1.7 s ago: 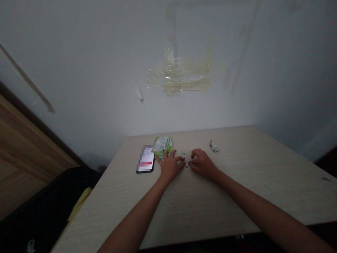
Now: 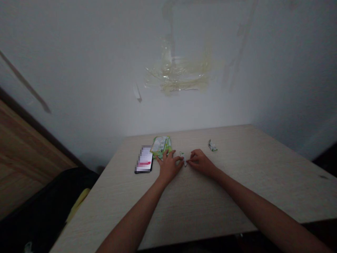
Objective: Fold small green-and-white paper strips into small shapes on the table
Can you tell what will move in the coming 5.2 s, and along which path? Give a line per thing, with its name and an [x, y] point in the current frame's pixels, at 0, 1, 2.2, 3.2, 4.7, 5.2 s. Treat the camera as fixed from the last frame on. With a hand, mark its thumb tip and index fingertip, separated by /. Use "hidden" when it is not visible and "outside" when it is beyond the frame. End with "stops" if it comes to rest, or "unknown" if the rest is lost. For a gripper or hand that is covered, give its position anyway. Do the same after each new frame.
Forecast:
right hand: [189, 162]/[188, 163] [190, 162]/[186, 153] [189, 159]/[188, 157] [188, 159]/[186, 156] [188, 159]/[189, 161] [188, 159]/[189, 161]

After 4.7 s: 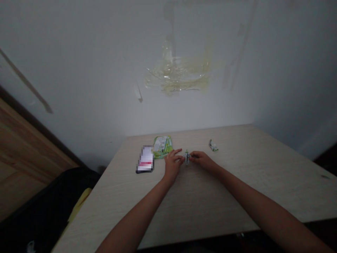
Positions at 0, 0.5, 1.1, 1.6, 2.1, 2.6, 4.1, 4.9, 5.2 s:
folded green-and-white paper piece: [213, 145] [213, 145] [213, 145] [213, 145] [210, 144] [207, 142] [193, 153] stops
right hand: [189, 159]/[190, 161] [188, 159]/[190, 161] [189, 158]/[190, 160] [190, 157]/[190, 158] [202, 151]/[200, 147] [205, 151]/[203, 145] [194, 157]/[193, 149] [197, 158]/[192, 150] [193, 158]/[191, 152]

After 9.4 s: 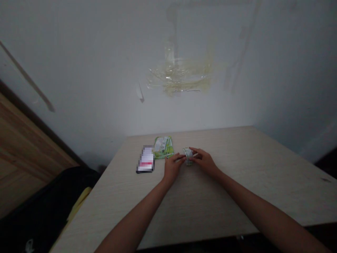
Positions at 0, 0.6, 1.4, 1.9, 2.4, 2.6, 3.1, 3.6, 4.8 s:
folded green-and-white paper piece: [188, 158] [187, 156] [188, 155] [191, 153] [186, 156] [186, 156] [186, 157] [187, 157] [191, 152]
folded green-and-white paper piece: [189, 153] [188, 153] [190, 150] [195, 149] [192, 153] stops
right hand: [190, 159]/[189, 148] [191, 159]/[188, 149] [190, 157]/[192, 147] [193, 153]/[196, 142] [191, 155]/[194, 149] [191, 157]/[193, 146] [193, 159]/[191, 153] [192, 159]/[191, 154] [195, 156]/[195, 156]

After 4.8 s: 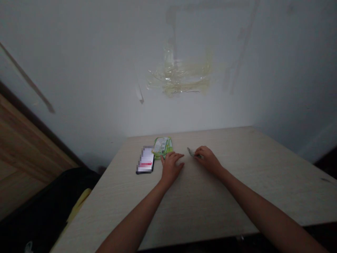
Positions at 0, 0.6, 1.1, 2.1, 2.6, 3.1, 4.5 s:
folded green-and-white paper piece: [191, 153] [203, 147] stops
folded green-and-white paper piece: [193, 155] [205, 149] stops
green-and-white paper sheet: [162, 145] [162, 145] [162, 145] [162, 146] [162, 147] [163, 148] [181, 152]
left hand: [183, 163]/[184, 156] [183, 164]/[185, 158] [183, 164]/[185, 159] [176, 159]/[175, 152] [175, 157]/[172, 153] [172, 155]/[171, 153] [184, 161]/[184, 163]
right hand: [195, 157]/[195, 157] [207, 148]/[207, 150] [206, 149]/[206, 150] [192, 162]/[187, 158] [192, 162]/[188, 158] [192, 162]/[188, 158] [194, 160]/[188, 153]

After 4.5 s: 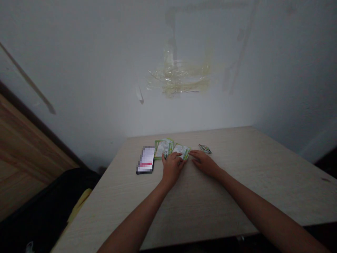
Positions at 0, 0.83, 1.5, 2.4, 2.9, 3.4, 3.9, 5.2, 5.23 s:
green-and-white paper sheet: [181, 153] [187, 157] [186, 156] [188, 159] stops
left hand: [184, 161]/[184, 163] [186, 169]/[187, 162] [185, 166]/[186, 165] [184, 161]/[183, 151] [185, 162]/[187, 154] [185, 162]/[187, 158] [185, 162]/[187, 160] stops
right hand: [194, 160]/[188, 153] [195, 162]/[191, 161] [191, 168]/[189, 163] [194, 158]/[191, 150] [193, 158]/[190, 152] [192, 160]/[190, 159] [191, 161]/[189, 160] stops

